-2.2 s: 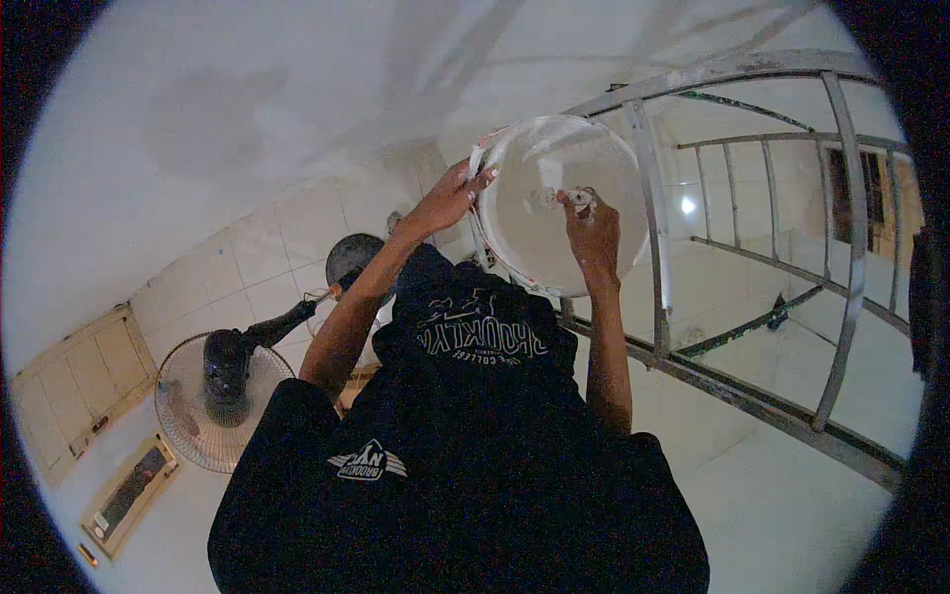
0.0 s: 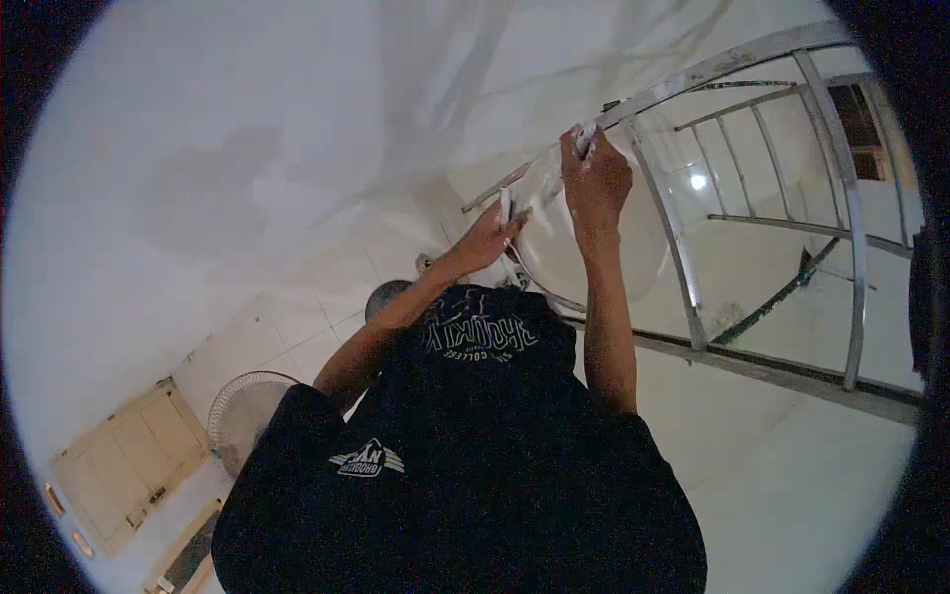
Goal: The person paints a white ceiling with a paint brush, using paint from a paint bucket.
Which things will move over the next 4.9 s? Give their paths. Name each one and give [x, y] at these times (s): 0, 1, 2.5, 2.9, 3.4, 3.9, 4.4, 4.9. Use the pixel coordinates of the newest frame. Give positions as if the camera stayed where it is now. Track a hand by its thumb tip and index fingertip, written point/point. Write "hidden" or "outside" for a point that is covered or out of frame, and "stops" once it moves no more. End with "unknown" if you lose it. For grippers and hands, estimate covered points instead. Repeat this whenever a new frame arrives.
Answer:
paint brush: [572, 160] [378, 130] [387, 145] [330, 83] [368, 114] [373, 125] [330, 68] [338, 97]
left hand: [523, 215]/[524, 217] [542, 211]/[537, 179] [538, 215]/[533, 195] [531, 214]/[530, 192] [535, 218]/[531, 200] [537, 212]/[534, 201] [540, 214]/[533, 188] [542, 215]/[533, 187]
right hand: [571, 134]/[590, 135] [391, 166]/[384, 168] [389, 157]/[396, 154] [338, 112]/[349, 130] [380, 135]/[394, 141] [376, 142]/[387, 140] [339, 99]/[351, 112] [354, 120]/[361, 121]

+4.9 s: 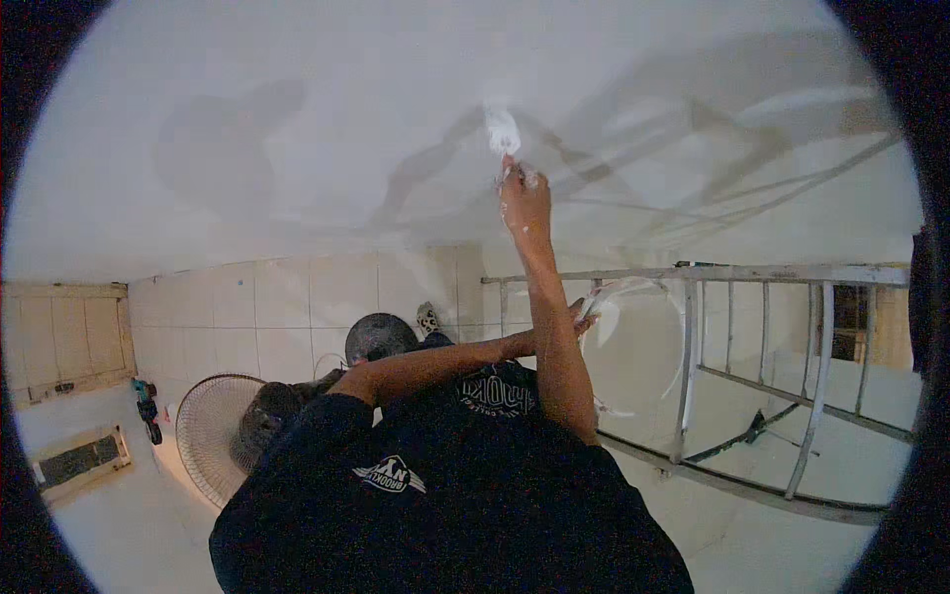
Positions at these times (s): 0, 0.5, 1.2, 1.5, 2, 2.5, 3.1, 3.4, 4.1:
paint brush: [505, 141] [498, 184] [487, 193] [515, 126] [552, 202] [655, 340] [635, 329] [654, 336] [654, 278]
left hand: [599, 324]/[598, 297] [591, 318]/[590, 299] [578, 323]/[579, 308] [588, 319]/[589, 303] [584, 334]/[587, 301] [576, 318]/[575, 306] [591, 314]/[585, 306] stops
right hand: [509, 171]/[508, 172] [481, 204]/[488, 203] [480, 205]/[486, 205] [505, 162]/[502, 166] [558, 238]/[552, 244] [664, 361]/[669, 363] [641, 334]/[646, 335] [665, 337]/[674, 334] [669, 268]/[684, 250]

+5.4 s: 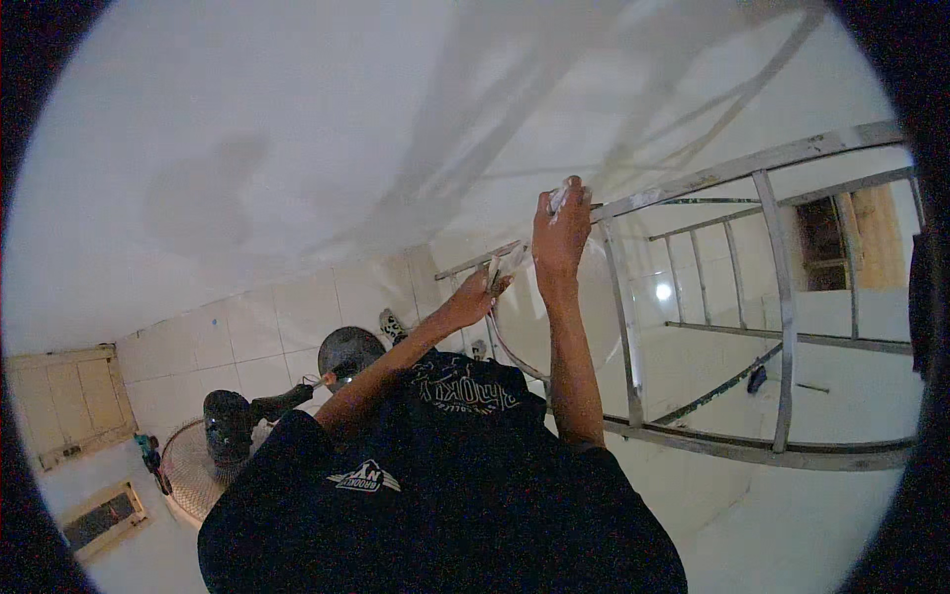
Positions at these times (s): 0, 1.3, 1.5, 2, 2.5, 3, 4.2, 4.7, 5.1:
paint brush: [528, 242] [382, 195] [342, 198] [264, 183] [274, 217] [239, 169] [220, 160] [238, 187] [246, 191]
right hand: [548, 196]/[575, 179] [384, 220]/[378, 225] [343, 221]/[342, 222] [262, 207]/[263, 221] [272, 222]/[272, 233] [244, 194]/[247, 205] [224, 186]/[227, 201] [241, 201]/[239, 217] [245, 208]/[249, 218]

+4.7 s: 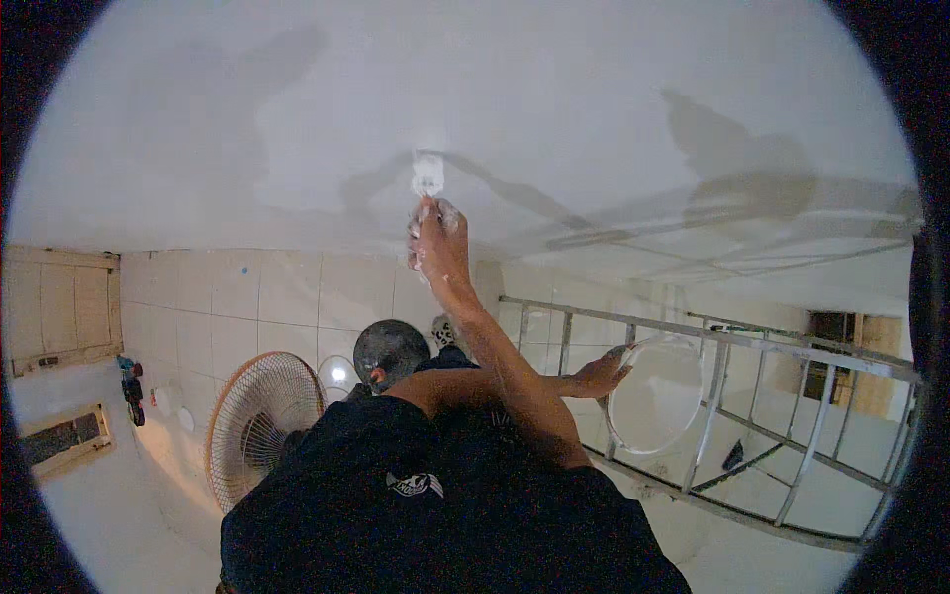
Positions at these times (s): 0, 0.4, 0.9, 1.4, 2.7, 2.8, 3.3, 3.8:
paint brush: [427, 183] [428, 187] [454, 189] [681, 398] [653, 390] [649, 389] [661, 395] [684, 371]
right hand: [429, 202]/[417, 220] [424, 209]/[419, 221] [473, 234]/[457, 245] [674, 415]/[665, 414] [659, 387]/[661, 385] [655, 388]/[659, 386] [665, 393]/[668, 391] [698, 366]/[703, 358]

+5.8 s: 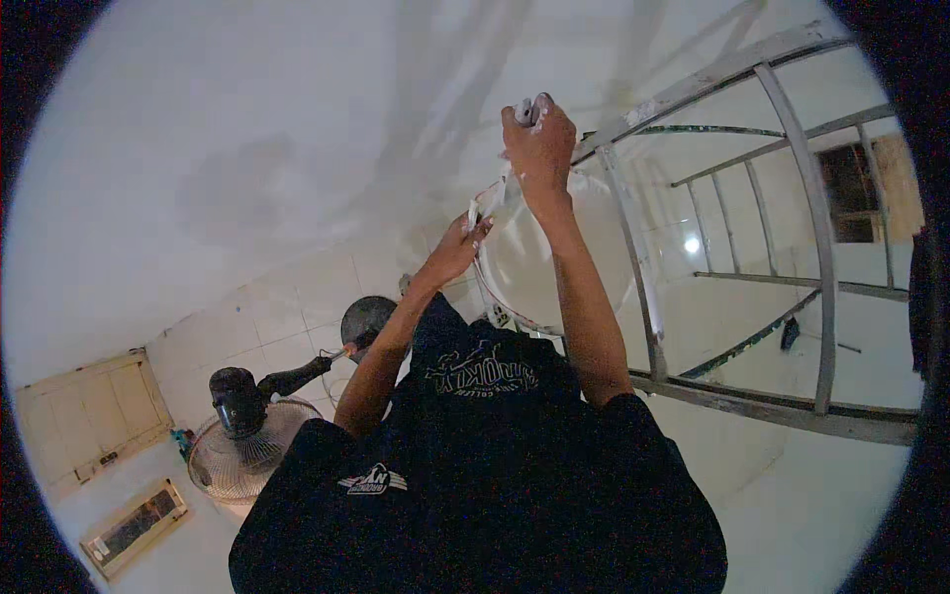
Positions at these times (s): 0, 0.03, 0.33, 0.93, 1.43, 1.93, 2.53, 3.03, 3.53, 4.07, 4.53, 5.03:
paint brush: [512, 166] [513, 166] [526, 132] [492, 142] [408, 113] [361, 67] [421, 125] [378, 133] [362, 135] [420, 140] [384, 145] [350, 122]
left hand: [496, 221]/[490, 226] [495, 220]/[488, 227] [487, 224]/[487, 220] [491, 228]/[494, 218] [491, 226]/[499, 215] [492, 230]/[498, 216] [507, 248]/[509, 242] [499, 234]/[505, 226] [494, 232]/[499, 222] [517, 234]/[524, 216] [495, 228]/[502, 221] [484, 227]/[488, 229]
right hand: [508, 114]/[527, 119] [509, 111]/[528, 116] [532, 95]/[556, 110] [502, 169]/[490, 167] [418, 134]/[410, 151] [366, 93]/[366, 112] [417, 140]/[413, 147] [370, 153]/[374, 164] [372, 149]/[369, 159] [409, 161]/[416, 166] [387, 158]/[392, 160] [358, 146]/[356, 150]

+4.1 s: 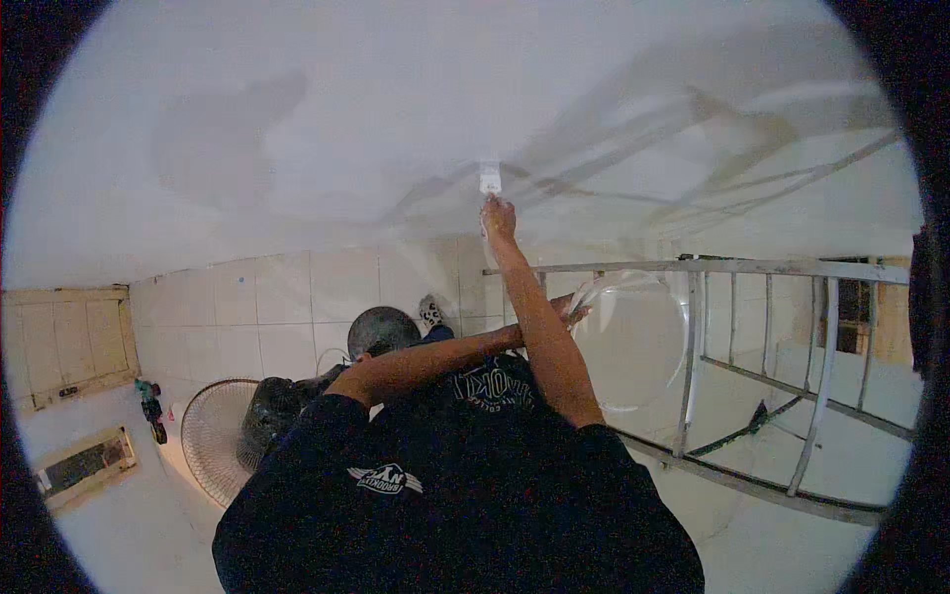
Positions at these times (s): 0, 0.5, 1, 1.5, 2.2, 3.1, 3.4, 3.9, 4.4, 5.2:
paint brush: [490, 186] [459, 183] [447, 157] [461, 178] [478, 172] [584, 237] [623, 331] [620, 329] [612, 306] [628, 322]
left hand: [595, 313]/[595, 294] [578, 305]/[577, 295] [568, 301]/[564, 300] [576, 303]/[572, 299] [576, 305]/[573, 292] [554, 307]/[556, 297] [539, 308]/[546, 289] [560, 294]/[550, 299] [561, 295]/[555, 295] [551, 290]/[543, 300]
right hand: [476, 205]/[479, 209] [461, 198]/[463, 201] [450, 185]/[445, 187] [463, 189]/[460, 201] [469, 191]/[467, 194] [587, 277]/[578, 265] [623, 346]/[622, 343] [625, 331]/[633, 333] [615, 315]/[623, 311] [646, 310]/[653, 295]

